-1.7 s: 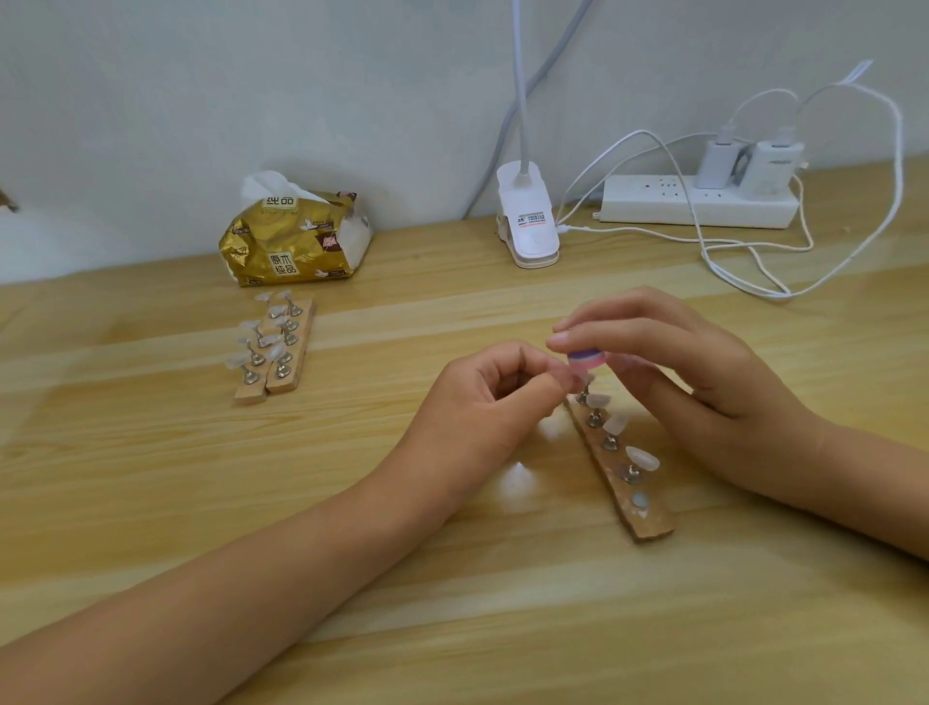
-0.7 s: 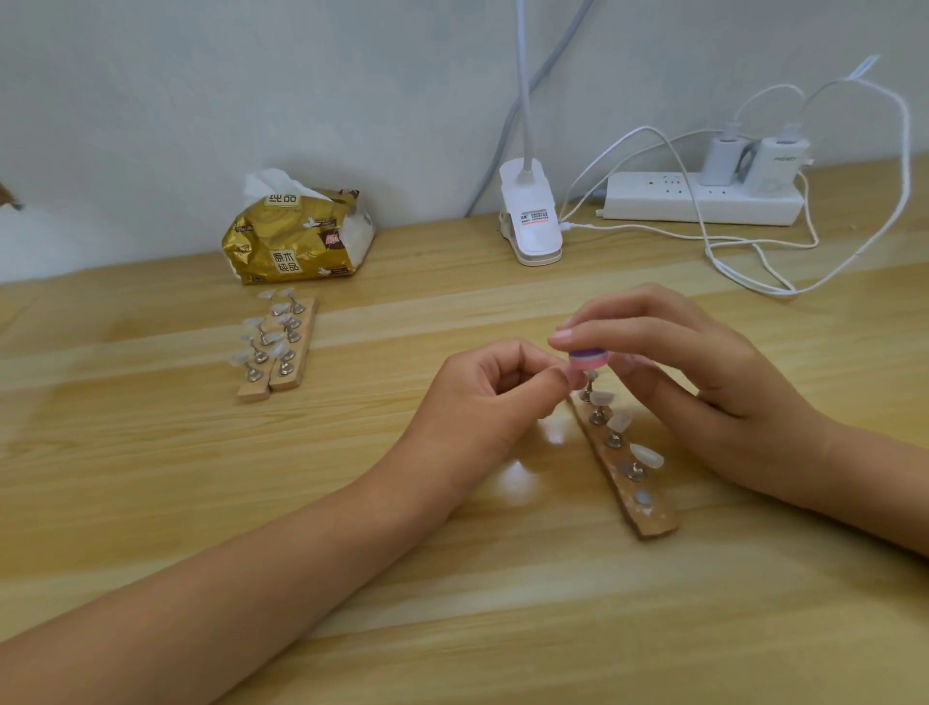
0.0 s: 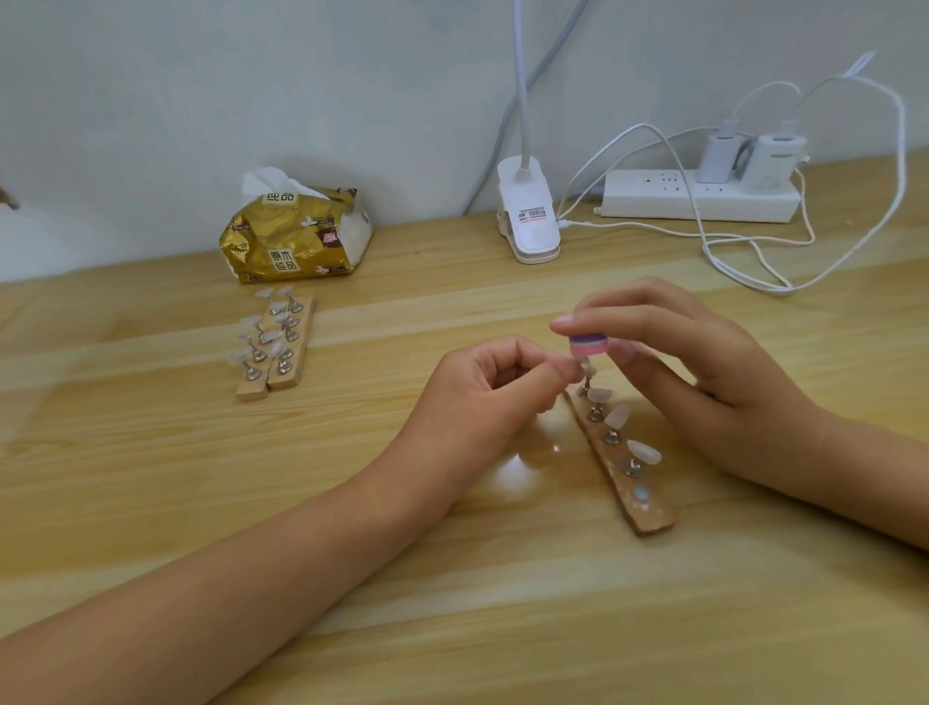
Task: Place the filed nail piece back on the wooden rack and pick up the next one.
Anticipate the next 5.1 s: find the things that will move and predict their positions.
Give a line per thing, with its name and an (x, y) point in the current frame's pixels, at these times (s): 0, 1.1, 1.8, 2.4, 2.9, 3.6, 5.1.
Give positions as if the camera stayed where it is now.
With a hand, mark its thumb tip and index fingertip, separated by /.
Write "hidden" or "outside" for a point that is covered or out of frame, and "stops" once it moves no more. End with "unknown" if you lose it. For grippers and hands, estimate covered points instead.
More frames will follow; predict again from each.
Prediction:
pink and purple nail buffer: (588, 345) (590, 334) (594, 333) (590, 352) (589, 350) (594, 343) (632, 329)
nail tip on metal stand: (584, 371) (583, 361) (582, 354) (570, 367) (572, 358) (567, 355) (580, 360)
left hand: (584, 361)/(586, 384) (580, 365)/(598, 374) (583, 368)/(597, 371) (578, 366)/(585, 370) (577, 360)/(584, 369) (598, 347)/(580, 369) (580, 369)/(573, 361)
right hand: (606, 344)/(559, 323) (611, 333)/(564, 317) (609, 341)/(570, 317) (605, 350)/(566, 331) (597, 351)/(564, 329) (595, 353)/(570, 320) (618, 347)/(591, 314)

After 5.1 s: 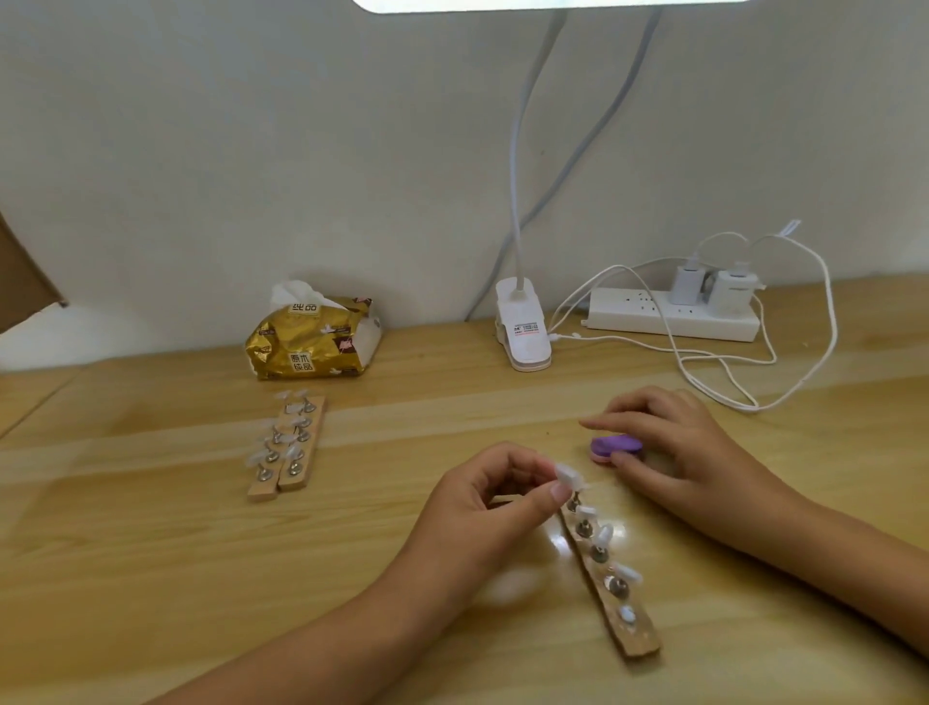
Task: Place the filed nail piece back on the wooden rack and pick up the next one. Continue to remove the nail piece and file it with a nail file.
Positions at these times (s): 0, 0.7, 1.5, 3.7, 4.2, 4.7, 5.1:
pink and purple nail buffer: (615, 446) (620, 452) (620, 452) (620, 452) (616, 456) (598, 441) (585, 449)
nail tip on metal stand: (568, 481) (649, 489) (629, 612) hidden hidden hidden hidden
left hand: (568, 489)/(562, 482) (557, 473)/(538, 459) (506, 428)/(520, 544) unknown
right hand: (604, 461)/(578, 430) (645, 510)/(636, 494) (615, 647)/(645, 629) unknown

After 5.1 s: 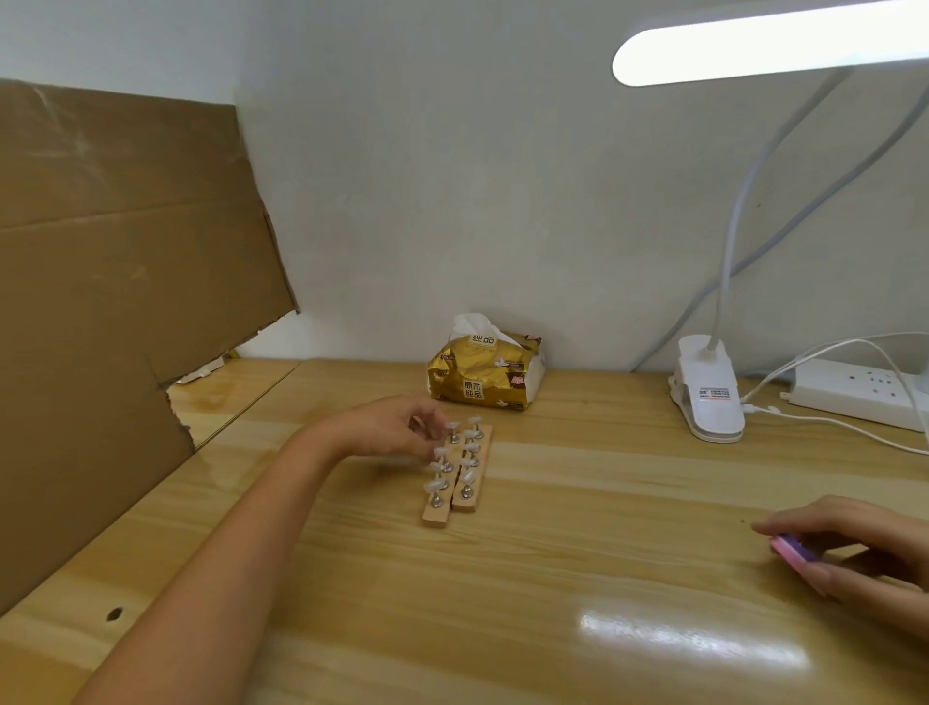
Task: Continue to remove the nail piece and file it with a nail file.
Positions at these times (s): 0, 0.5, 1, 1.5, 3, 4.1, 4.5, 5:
pink and purple nail buffer: (794, 552) (820, 501) (824, 497) (826, 509) (780, 546) (778, 552) (779, 595) (788, 566)
wooden nail rack: (443, 478) (496, 624) outside outside stops
nail tip on metal stand: (451, 433) (482, 557) (758, 651) (762, 602) (771, 568) (780, 581) (766, 612) (780, 580)
nail tip on metal stand: hidden (501, 617) outside outside stops
left hand: (440, 458)/(454, 435) (483, 579)/(484, 553) (765, 661)/(768, 607) (774, 614)/(769, 616) (783, 580)/(798, 593) (799, 593)/(810, 612) stops
right hand: (778, 567)/(731, 518) (868, 526)/(777, 470) (855, 495)/(795, 458) (854, 482)/(811, 459) (799, 563)/(760, 519) (786, 568)/(747, 523) (777, 586)/(736, 538) (791, 571)/(752, 529)

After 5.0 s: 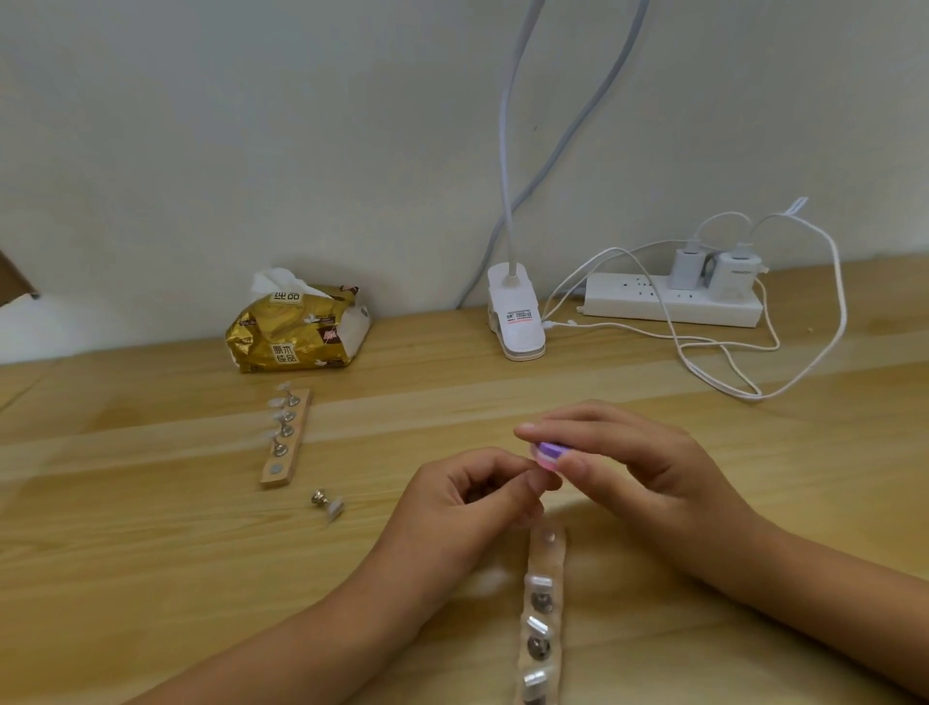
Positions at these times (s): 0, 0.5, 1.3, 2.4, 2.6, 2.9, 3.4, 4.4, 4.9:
pink and purple nail buffer: (550, 455) (554, 447) (560, 434) (553, 446) (562, 436) (555, 453) stops
left hand: (554, 477)/(566, 489) (548, 476)/(560, 484) (538, 473)/(542, 459) (540, 478)/(531, 477) (546, 483)/(531, 482) (553, 487)/(537, 488) (552, 487)/(540, 490) (548, 482)/(532, 487) (536, 471)/(532, 464)
right hand: (551, 459)/(523, 431) (552, 443)/(529, 436) (560, 434)/(534, 425) (570, 432)/(539, 431) (575, 415)/(551, 425) (577, 421)/(547, 435) (577, 422)/(547, 438) (574, 427)/(546, 446) (573, 435)/(536, 404)

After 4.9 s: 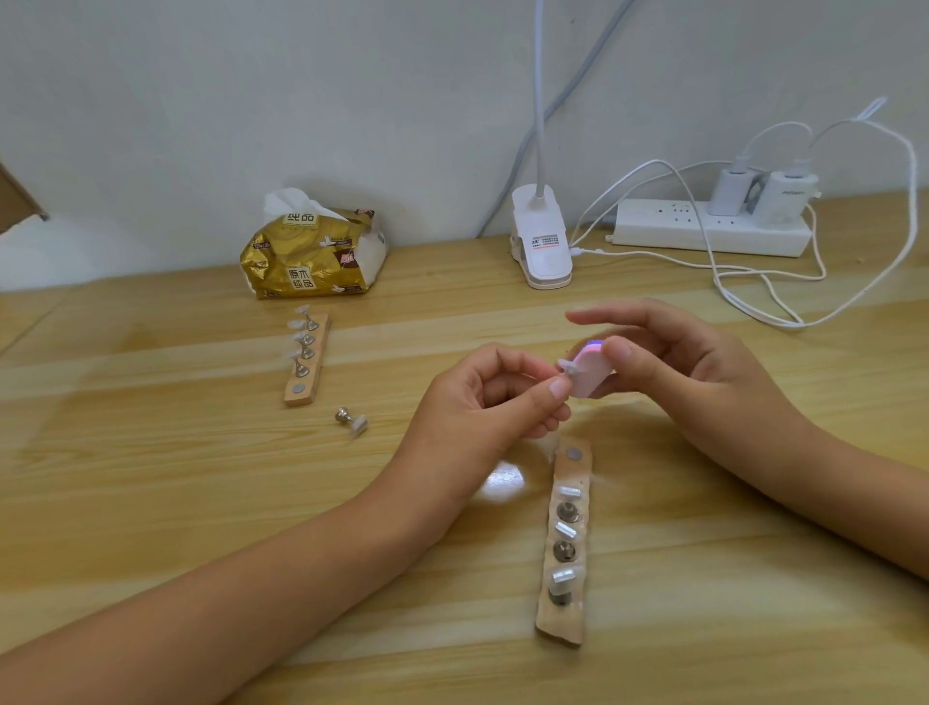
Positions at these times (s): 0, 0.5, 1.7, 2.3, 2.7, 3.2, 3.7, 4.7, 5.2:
pink and purple nail buffer: (588, 368) (585, 349) (591, 359) (584, 381) (602, 327) (592, 353) (593, 365) (595, 384) (592, 390)
nail tip on metal stand: (568, 372) (561, 371) (564, 378) (562, 380) (566, 382) (558, 368) (566, 379) (578, 401) (578, 402)
left hand: (567, 387)/(563, 379) (568, 383)/(567, 376) (572, 395)/(562, 393) (569, 396)/(559, 390) (572, 398)/(568, 391) (565, 386)/(562, 376) (569, 395)/(564, 390) (583, 413)/(576, 411) (583, 413)/(579, 411)
right hand: (609, 349)/(569, 318) (601, 368)/(585, 327) (575, 374)/(586, 343) (567, 403)/(583, 360) (600, 341)/(594, 296) (592, 371)/(594, 328) (607, 352)/(591, 350) (602, 362)/(593, 377) (597, 369)/(590, 385)

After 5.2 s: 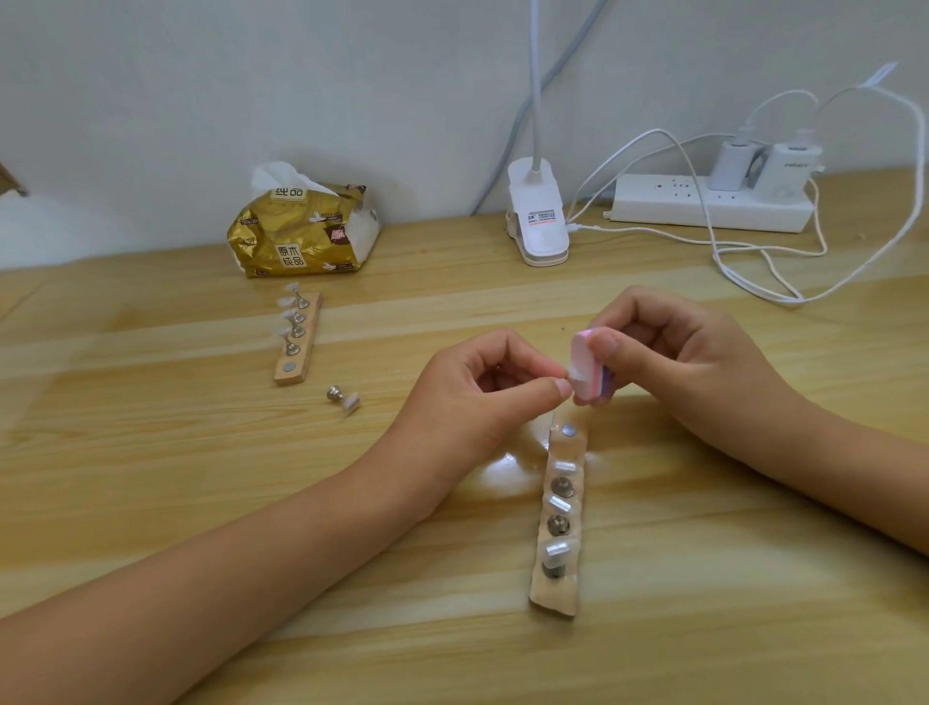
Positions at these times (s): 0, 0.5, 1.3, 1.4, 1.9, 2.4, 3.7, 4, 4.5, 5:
pink and purple nail buffer: (588, 365) (577, 371) (592, 315) (581, 350) (598, 326) (582, 349) (595, 309) (601, 307) (604, 311) (584, 346)
wooden nail rack: (559, 515) (559, 515) (559, 515) (559, 515) (559, 515) (559, 515) (572, 500) (590, 472) stops
nail tip on metal stand: (573, 376) (555, 377) (564, 356) (561, 359) (570, 363) (561, 362) (589, 393) stops
nail tip on metal stand: (562, 480) (562, 480) (562, 480) (562, 480) (562, 480) (562, 480) (562, 480) (562, 480) (587, 430) (561, 364)
left hand: (579, 388)/(574, 385) (577, 383)/(571, 385) (565, 370)/(562, 366) (567, 370)/(565, 364) (568, 376)/(570, 366) (562, 366)/(569, 359) (575, 455)/(581, 405) (579, 437)/(590, 422) (597, 440)/(591, 443) (560, 372)/(578, 375)
right hand: (593, 342)/(586, 360) (577, 370)/(551, 343) (594, 325)/(596, 302) (580, 357)/(580, 327) (579, 338)/(583, 309) (569, 358)/(562, 328) (615, 301)/(583, 292) (630, 279)/(587, 288) (632, 271)/(577, 290) (591, 357)/(566, 292)

